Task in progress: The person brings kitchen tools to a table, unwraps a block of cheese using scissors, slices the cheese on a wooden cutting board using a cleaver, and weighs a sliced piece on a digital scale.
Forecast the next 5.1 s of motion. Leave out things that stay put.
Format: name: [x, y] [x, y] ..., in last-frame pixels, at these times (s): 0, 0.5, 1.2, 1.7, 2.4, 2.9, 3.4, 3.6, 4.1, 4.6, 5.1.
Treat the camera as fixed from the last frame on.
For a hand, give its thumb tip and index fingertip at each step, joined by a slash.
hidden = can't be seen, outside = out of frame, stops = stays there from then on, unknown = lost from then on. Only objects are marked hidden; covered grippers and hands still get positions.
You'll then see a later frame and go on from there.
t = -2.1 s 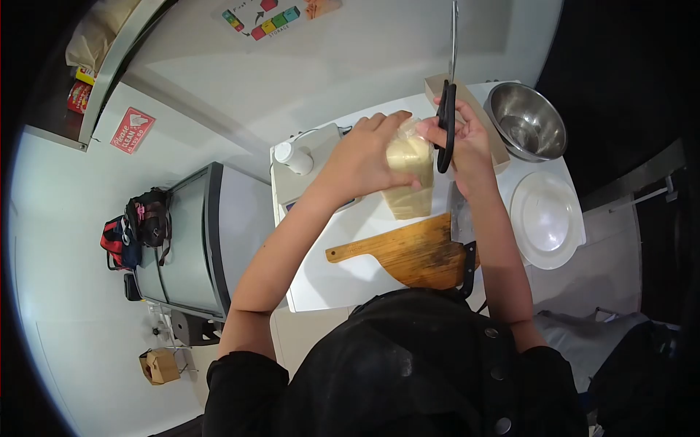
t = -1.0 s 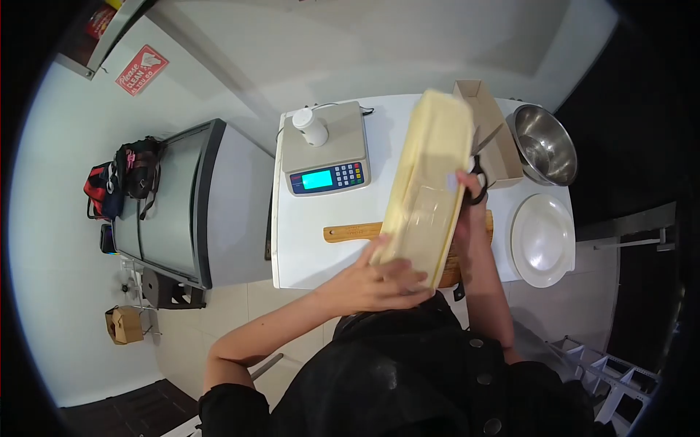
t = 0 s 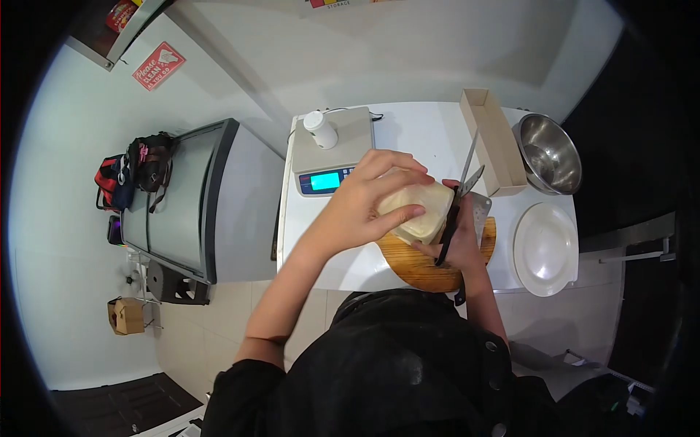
plastic-wrapped cheese block: [422, 212] [406, 222] [421, 210] [424, 209] [405, 174] [400, 166] [405, 171] [402, 185] [392, 195] [402, 190] [405, 185]
black-handled scissors: [458, 199] [445, 201] [497, 217] [494, 198] [464, 228] [458, 226] [518, 246] [482, 248] [473, 243] [478, 244] [478, 255]
left hand: [423, 227]/[422, 167] [404, 215]/[407, 204] [418, 189]/[415, 185] [413, 181]/[415, 186] [406, 184]/[401, 177] [398, 178]/[396, 169] [396, 179]/[393, 168] [405, 202]/[405, 192] [411, 227]/[410, 223] [418, 225]/[414, 226] [427, 223]/[419, 220]
right hand: [412, 248]/[445, 183] [408, 253]/[432, 183] [516, 243]/[515, 211] [533, 220]/[518, 186] [491, 255]/[487, 216] [490, 256]/[483, 212] [516, 283]/[512, 255] [530, 278]/[495, 280] [521, 245]/[483, 273] [524, 259]/[500, 269] [524, 261]/[493, 282]

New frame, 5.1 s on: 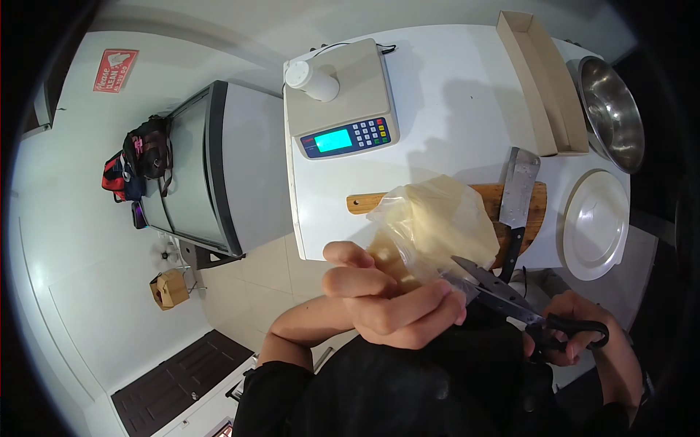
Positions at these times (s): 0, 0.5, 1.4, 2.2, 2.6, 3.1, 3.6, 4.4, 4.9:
plastic-wrapped cheese block: [440, 227] [445, 228] [431, 221] [424, 272] [374, 315] [373, 342] [380, 338] [468, 260] [450, 278]
black-handled scissors: [525, 315] [503, 317] [490, 308] [515, 193] [372, 250] [374, 301] [404, 285] [452, 336] [431, 340]
left hand: [466, 301]/[453, 308] [466, 310]/[455, 312] [443, 300]/[438, 308] [416, 305]/[391, 304] [362, 337]/[334, 337] [360, 357]/[351, 359] [355, 349]/[361, 350] [430, 250]/[407, 274] [413, 305]/[388, 313]
right hand: [570, 359]/[532, 351] [528, 378]/[506, 355] [536, 358]/[492, 353] [455, 298]/[457, 176] [422, 322]/[343, 252] [414, 350]/[344, 296] [422, 345]/[374, 269] [465, 387]/[434, 369] [446, 392]/[415, 368]

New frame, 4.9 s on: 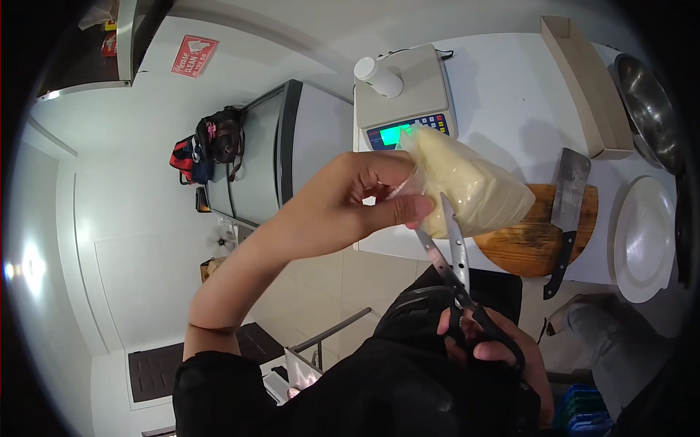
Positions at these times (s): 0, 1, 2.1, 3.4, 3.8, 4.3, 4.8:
plastic-wrapped cheese block: [468, 188] [505, 157] [490, 179] [439, 225] [431, 256] [439, 255] [484, 219]
black-handled scissors: [460, 293] [476, 266] [462, 274] [506, 220] [494, 227] [512, 225] [551, 202]
left hand: [433, 211]/[411, 223] [463, 158]/[446, 195] [451, 213]/[437, 242] [412, 227]/[400, 248] [388, 267]/[409, 237] [383, 266]/[426, 270] [481, 196]/[479, 186]
right hand: [469, 356]/[441, 329] [483, 337]/[446, 305] [457, 350]/[435, 315] [428, 259]/[491, 182] [423, 273]/[475, 204] [440, 275]/[492, 200] [475, 248]/[522, 166]

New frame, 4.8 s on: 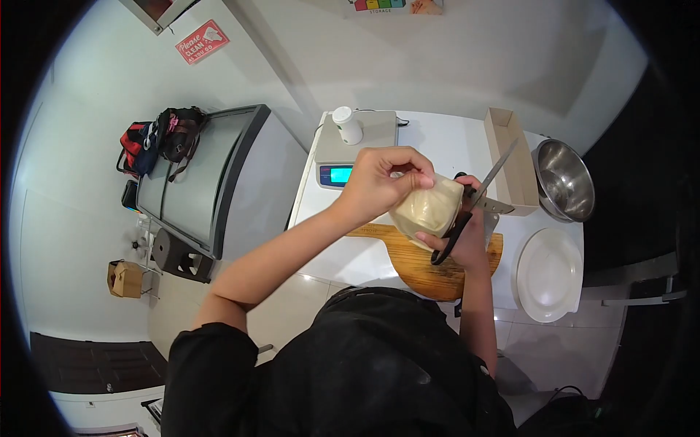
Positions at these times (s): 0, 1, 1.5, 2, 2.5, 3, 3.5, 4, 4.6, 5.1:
plastic-wrapped cheese block: [427, 209] [418, 205] [427, 215] [426, 206] [432, 206] [441, 224] [427, 200] [426, 201] [407, 192] [397, 187]
black-handled scissors: [470, 205] [462, 199] [480, 204] [504, 240] [486, 242] [489, 209] [476, 174] [498, 213] [465, 242] [457, 247]
left hand: [429, 186]/[429, 181] [422, 187]/[407, 176] [439, 182]/[418, 196] [428, 181]/[406, 191] [429, 184]/[415, 183] [421, 213]/[425, 205] [408, 193]/[412, 183] [409, 210]/[405, 194] [411, 233]/[398, 218] [414, 221]/[402, 216]
right hand: [415, 235]/[453, 183] [409, 237]/[442, 181] [431, 251]/[454, 184] [553, 271]/[507, 277] [535, 256]/[492, 292] [523, 183]/[515, 253] [501, 153]/[515, 212] [549, 182]/[530, 253] [514, 232]/[486, 269] [494, 251]/[467, 274]

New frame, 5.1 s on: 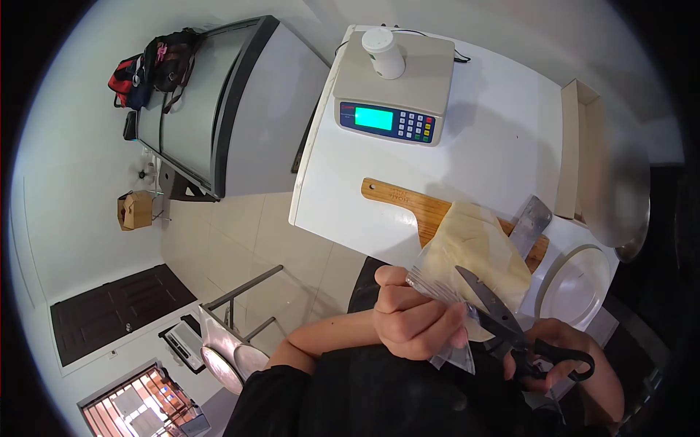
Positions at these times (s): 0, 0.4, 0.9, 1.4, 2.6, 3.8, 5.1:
plastic-wrapped cheese block: [477, 258] [472, 245] [461, 248] [465, 294] [508, 221] [485, 155] [485, 155]
black-handled scissors: [514, 336] [494, 311] [477, 307] [544, 347] [546, 200] [540, 221] [486, 282]
left hand: [481, 332]/[468, 317] [474, 324]/[461, 305] [453, 339]/[445, 314] [426, 335]/[430, 310] [468, 312]/[467, 326] [437, 247]/[429, 244] [435, 253]/[439, 261]
right hand: [547, 386]/[509, 372] [526, 366]/[495, 354] [510, 368]/[486, 359] [564, 416]/[519, 372] [535, 202]/[503, 198] [533, 216]/[533, 201] [486, 303]/[486, 292]

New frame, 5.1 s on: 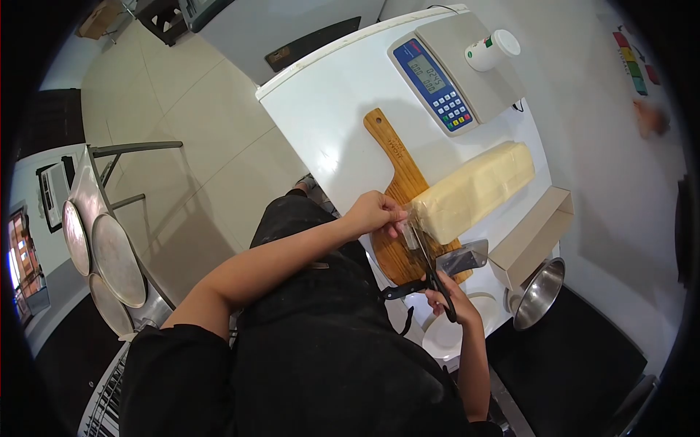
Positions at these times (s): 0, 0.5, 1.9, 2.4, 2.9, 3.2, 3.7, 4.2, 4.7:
black-handled scissors: [431, 271] [424, 246] [427, 314] [462, 301] [490, 291] [485, 287] [464, 293] [435, 290] [435, 317]
small white bottle: [492, 51] [492, 51] [492, 51] [510, 38] [531, 22] [512, 27] [530, 31] stops
left hand: [406, 213]/[402, 223] [405, 212]/[402, 224] [561, 265]/[561, 260] [574, 87]/[594, 60] [551, 44]/[554, 1] [527, 44]/[531, 4] [476, 53]/[469, 35] [444, 198]/[448, 201] [441, 162]/[443, 157]
right hand: [425, 292]/[423, 281] [424, 265]/[417, 260] [412, 320]/[410, 315] [446, 305]/[445, 299] [474, 294]/[471, 286] [471, 290]/[467, 283] [447, 292]/[446, 285] [417, 290]/[420, 282] [417, 318]/[420, 307]

